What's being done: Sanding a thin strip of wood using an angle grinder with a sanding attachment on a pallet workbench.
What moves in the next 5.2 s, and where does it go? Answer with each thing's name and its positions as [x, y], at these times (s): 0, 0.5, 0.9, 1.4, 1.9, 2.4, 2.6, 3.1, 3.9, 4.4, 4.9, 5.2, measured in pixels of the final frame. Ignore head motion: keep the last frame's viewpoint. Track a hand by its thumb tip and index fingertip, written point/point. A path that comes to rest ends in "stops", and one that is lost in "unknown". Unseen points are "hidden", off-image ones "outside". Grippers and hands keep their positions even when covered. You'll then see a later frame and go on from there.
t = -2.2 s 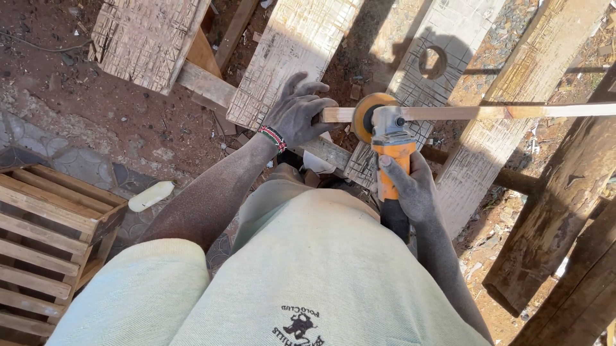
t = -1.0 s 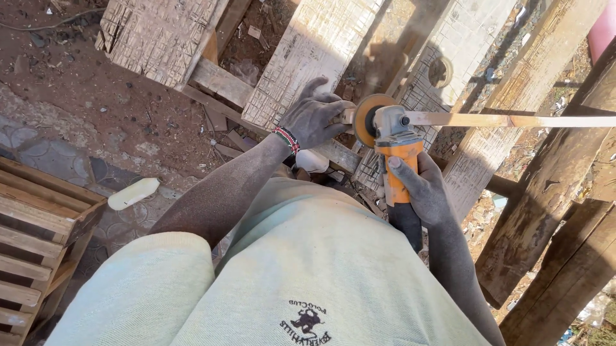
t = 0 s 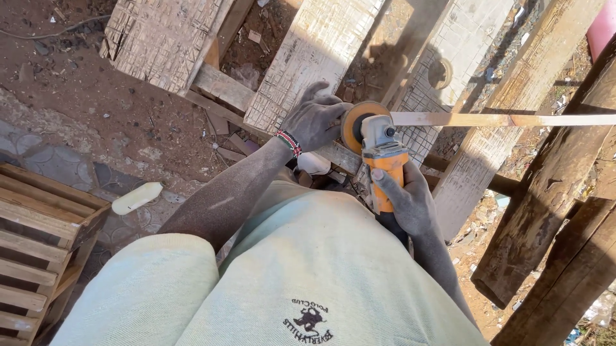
orange angle grinder with sanding disc: [386, 167] [395, 168] [406, 165] [408, 159] [400, 152] [409, 156] [412, 157] [461, 161] [413, 161] [486, 150] [416, 156] [456, 157]
long thin wood strip: [487, 120] [487, 120] [491, 118] [490, 119] [490, 119] [492, 118] [494, 120] [502, 121] [500, 122] [522, 121] [504, 122] [506, 123]
right hand: [373, 170]/[375, 165] [383, 170]/[383, 166] [398, 163]/[394, 161] [401, 156]/[395, 153] [387, 151]/[385, 150] [401, 154]/[395, 150] [405, 157]/[400, 152] [463, 156]/[448, 158] [407, 161]/[403, 162] [486, 150]/[465, 147] [410, 158]/[403, 161] [451, 153]/[435, 153]

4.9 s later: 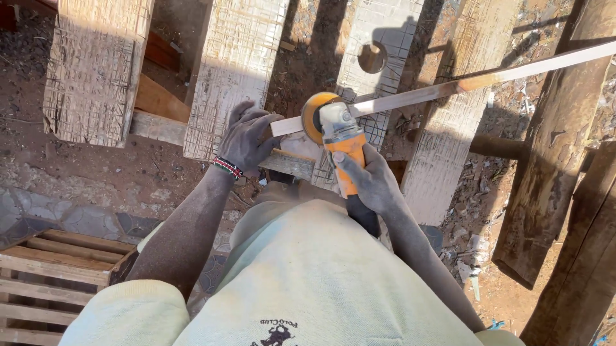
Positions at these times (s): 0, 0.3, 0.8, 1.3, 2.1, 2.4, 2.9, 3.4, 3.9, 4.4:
orange angle grinder with sanding disc: [346, 150] [393, 140] [355, 144] [454, 124] [437, 132] [412, 133] [423, 131] [462, 156] [506, 196] [504, 176]
long thin wood strip: [444, 89] [447, 90] [446, 89] [483, 81] [474, 83] [473, 83] [473, 83] [490, 77] [489, 76] [467, 87]
left hand: [283, 137]/[281, 116] [281, 137]/[281, 116] [282, 135]/[280, 115] [281, 135]/[280, 115] [283, 136]/[280, 116] [284, 136]/[280, 116] [282, 136]/[280, 115] [277, 129]/[279, 109] [346, 118]/[339, 86] [332, 134]/[334, 113]
right hand: [336, 154]/[338, 157] [381, 139]/[376, 140] [341, 147]/[345, 146] [447, 111]/[438, 123] [435, 128]/[422, 129] [405, 131]/[396, 130] [415, 124]/[407, 125] [462, 147]/[452, 141] [510, 191]/[493, 183] [511, 172]/[490, 160]

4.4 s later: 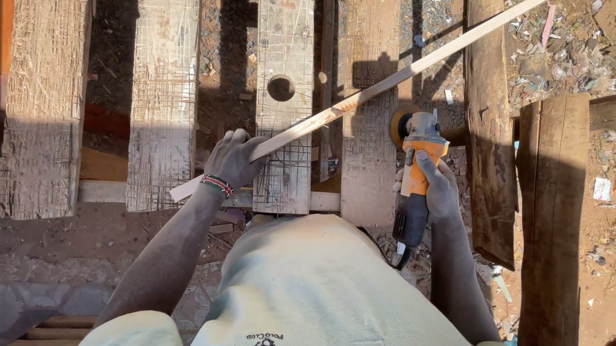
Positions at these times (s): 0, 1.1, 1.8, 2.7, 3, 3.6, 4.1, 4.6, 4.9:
orange angle grinder with sanding disc: [422, 161] [296, 169] [352, 137] [331, 150] [361, 134] [312, 175] [396, 181] [404, 185] [402, 185]
long thin wood strip: [371, 92] [349, 104] [367, 94] [348, 104] [326, 117] [339, 107] stops
left hand: [265, 161]/[264, 143] [229, 182]/[223, 174] [226, 184]/[221, 175] [227, 182]/[220, 174] [225, 183]/[219, 175] [225, 183]/[219, 171] [265, 168]/[274, 126] [308, 134]/[306, 121] [310, 128]/[307, 115]
right hand: [421, 156]/[409, 150] [288, 171]/[292, 165] [342, 132]/[344, 140] [318, 150]/[321, 150] [348, 127]/[348, 134] [302, 177]/[304, 180] [397, 180]/[389, 170] [408, 183]/[394, 175] [402, 181]/[395, 174]

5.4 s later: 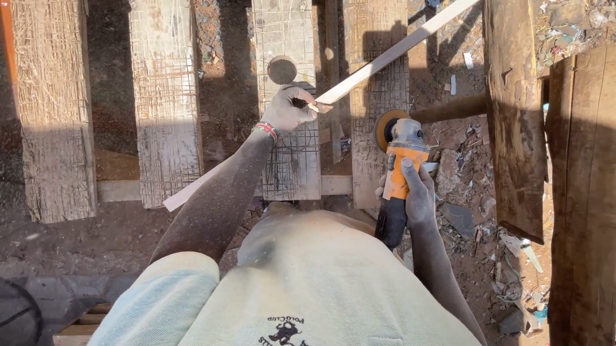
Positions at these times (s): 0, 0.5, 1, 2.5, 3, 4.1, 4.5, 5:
orange angle grinder with sanding disc: [404, 164] [403, 162] [402, 158] [312, 153] [300, 167] [335, 152] [400, 87] [369, 110]
long thin wood strip: [339, 91] [339, 90] [337, 91] [355, 78] [353, 81] [342, 89] [344, 88] [328, 99]
left hand: [317, 115]/[313, 101] [314, 116]/[310, 104] [310, 120]/[304, 98] [229, 178]/[217, 168] [228, 181]/[216, 169] stops
right hand: [407, 162]/[396, 156] [406, 160]/[394, 156] [401, 159]/[397, 148] [304, 154]/[312, 157] [287, 170]/[296, 171] [331, 153]/[329, 149] [389, 74]/[388, 80] [354, 105]/[358, 108]

